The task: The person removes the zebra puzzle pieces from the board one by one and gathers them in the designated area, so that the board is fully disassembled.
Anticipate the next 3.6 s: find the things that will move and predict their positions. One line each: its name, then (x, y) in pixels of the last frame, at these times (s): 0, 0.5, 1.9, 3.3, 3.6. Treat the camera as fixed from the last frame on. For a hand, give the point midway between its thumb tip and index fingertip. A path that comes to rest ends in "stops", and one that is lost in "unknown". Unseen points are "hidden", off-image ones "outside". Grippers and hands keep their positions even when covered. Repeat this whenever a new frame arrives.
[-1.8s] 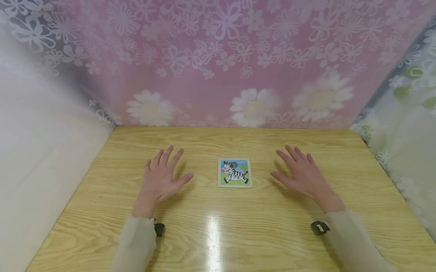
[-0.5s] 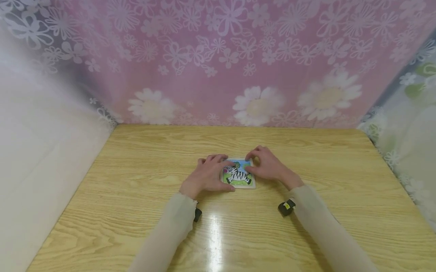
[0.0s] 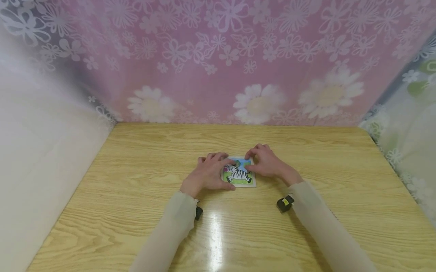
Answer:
sky and tree corner puzzle piece: (247, 162) (247, 163) (247, 162) (271, 156) (275, 158)
right hand: (250, 164) (250, 163) (250, 162) (276, 154) (279, 155)

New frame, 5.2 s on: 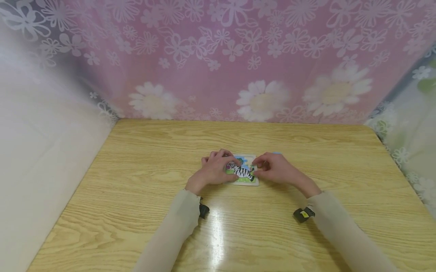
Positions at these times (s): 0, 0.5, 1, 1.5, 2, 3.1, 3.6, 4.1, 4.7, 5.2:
zebra tail puzzle piece: (251, 169) (252, 169) (252, 169) (253, 168) (253, 168) (285, 161) (292, 158) stops
right hand: (258, 169) (256, 170) (256, 170) (256, 169) (256, 166) (293, 157) (299, 154) (298, 152) (285, 159) (268, 168)

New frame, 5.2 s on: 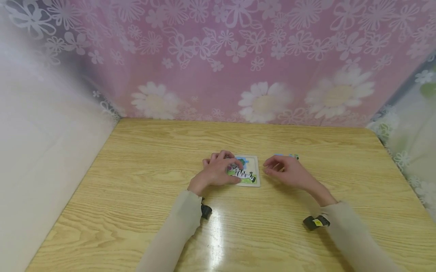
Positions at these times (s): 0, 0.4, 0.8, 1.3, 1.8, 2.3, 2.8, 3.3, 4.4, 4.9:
zebra hind leg corner puzzle piece: (252, 178) (252, 178) (251, 178) (253, 177) (253, 176) (254, 176) (264, 171) (284, 167) (309, 158) (309, 158)
right hand: (269, 169) (259, 175) (256, 177) (256, 177) (256, 176) (259, 172) (270, 167) (290, 162) (315, 153) (314, 153)

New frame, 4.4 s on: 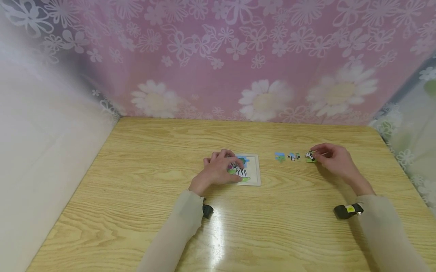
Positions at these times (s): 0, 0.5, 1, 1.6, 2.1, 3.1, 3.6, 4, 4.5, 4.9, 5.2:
sky and zebra ear puzzle piece: (244, 160) (244, 160) (244, 160) (244, 160) (244, 160) (242, 159) (242, 159) (244, 159) (257, 160) (273, 161) (281, 167)
left hand: (247, 173) (247, 173) (241, 163) (242, 162) (242, 162) (242, 162) (242, 162) (242, 162) (241, 162) (241, 169) (242, 172)
right hand: (316, 152) (315, 152) (304, 153) (274, 155) (257, 158) (253, 160) (253, 159) (254, 160) (268, 160) (283, 162) (291, 166)

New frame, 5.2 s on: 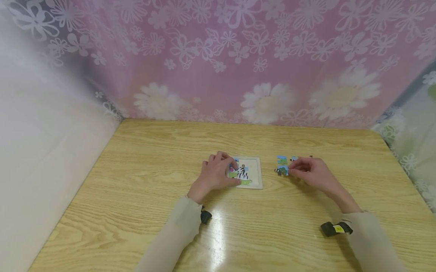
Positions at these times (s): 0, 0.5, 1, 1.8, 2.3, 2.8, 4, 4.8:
right hand: (292, 170) (293, 172) (292, 170) (269, 168) (256, 169) (252, 171) (252, 171) (253, 167)

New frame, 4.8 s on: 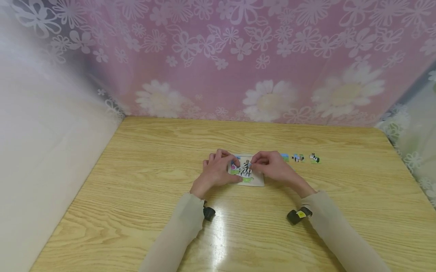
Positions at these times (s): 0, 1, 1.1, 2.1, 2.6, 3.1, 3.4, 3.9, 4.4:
zebra striped body puzzle piece: (247, 168) (282, 166) (283, 167) (304, 170) stops
right hand: (255, 165) (288, 162) (290, 163) (311, 167) (310, 166) (293, 167) (281, 169) (266, 172) (256, 175)

